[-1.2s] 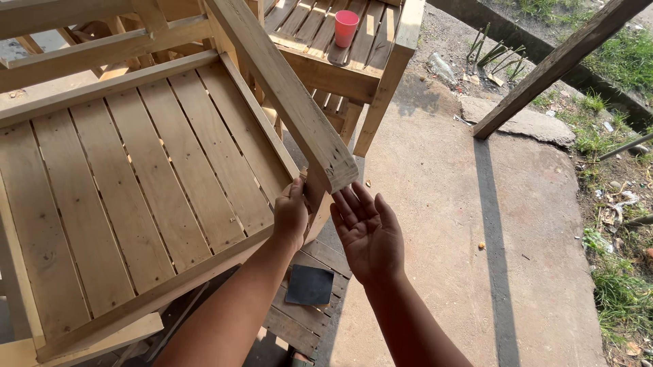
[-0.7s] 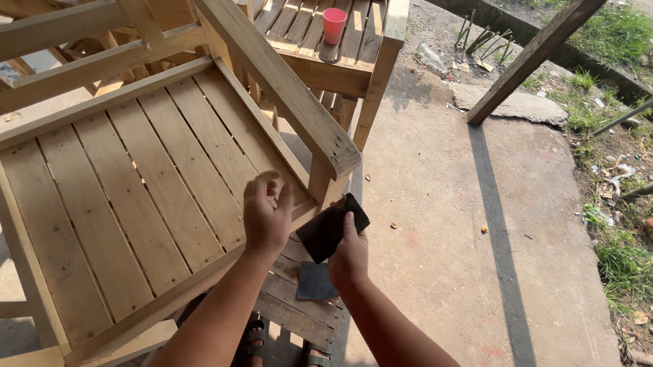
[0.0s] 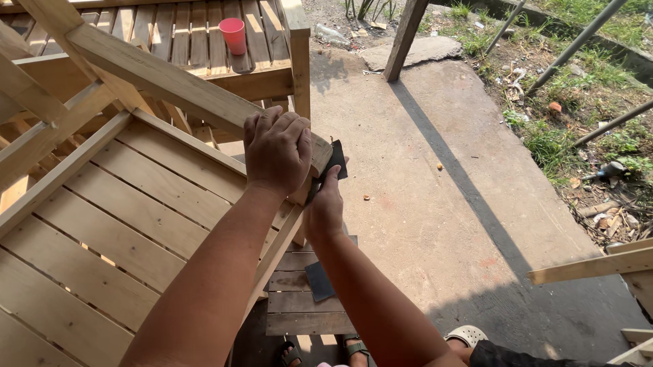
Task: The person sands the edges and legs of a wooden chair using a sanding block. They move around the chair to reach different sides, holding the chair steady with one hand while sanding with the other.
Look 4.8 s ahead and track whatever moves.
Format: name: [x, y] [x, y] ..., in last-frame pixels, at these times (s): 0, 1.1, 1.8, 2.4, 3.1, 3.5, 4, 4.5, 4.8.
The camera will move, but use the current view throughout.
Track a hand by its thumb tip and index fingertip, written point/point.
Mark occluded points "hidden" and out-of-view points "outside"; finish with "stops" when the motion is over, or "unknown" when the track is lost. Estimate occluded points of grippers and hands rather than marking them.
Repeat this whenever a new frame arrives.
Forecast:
black sandpaper sheet: [334, 165] [332, 179] [327, 172] [338, 144] [331, 167] [333, 156] [325, 178] [323, 156] [313, 173]
left hand: [305, 131]/[306, 126] [309, 134]/[309, 126] [303, 136]/[305, 131] [300, 139]/[304, 131] [292, 142]/[297, 136] [287, 142]/[295, 138] [291, 144]/[298, 137] [288, 144]/[297, 136] [279, 148]/[290, 140]
right hand: [334, 171]/[308, 159] [332, 180]/[317, 165] [319, 175]/[333, 152] [329, 163]/[330, 152] [326, 182]/[309, 170] [321, 175]/[291, 167] [356, 189]/[311, 156] [319, 175]/[329, 156] [309, 179]/[326, 156]

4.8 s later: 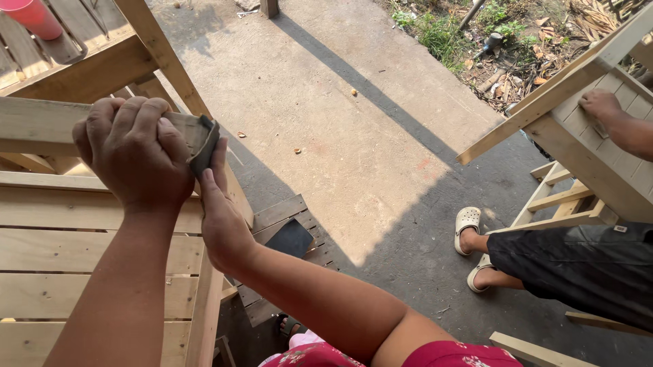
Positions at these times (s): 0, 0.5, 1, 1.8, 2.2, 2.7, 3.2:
black sandpaper sheet: [205, 149] [205, 114] [204, 134] [203, 152] [210, 165] [216, 140] [209, 118]
left hand: [154, 134]/[165, 120] [155, 137]/[166, 123] [153, 138]/[164, 124] [158, 132]/[167, 118] [175, 120]/[173, 105] [169, 123]/[171, 106] [164, 131]/[167, 113]
right hand: [210, 156]/[220, 122] [212, 150]/[221, 117] [209, 160]/[220, 122] [204, 163]/[216, 119] [227, 163]/[213, 129] [232, 158]/[224, 127] [204, 142]/[220, 105]

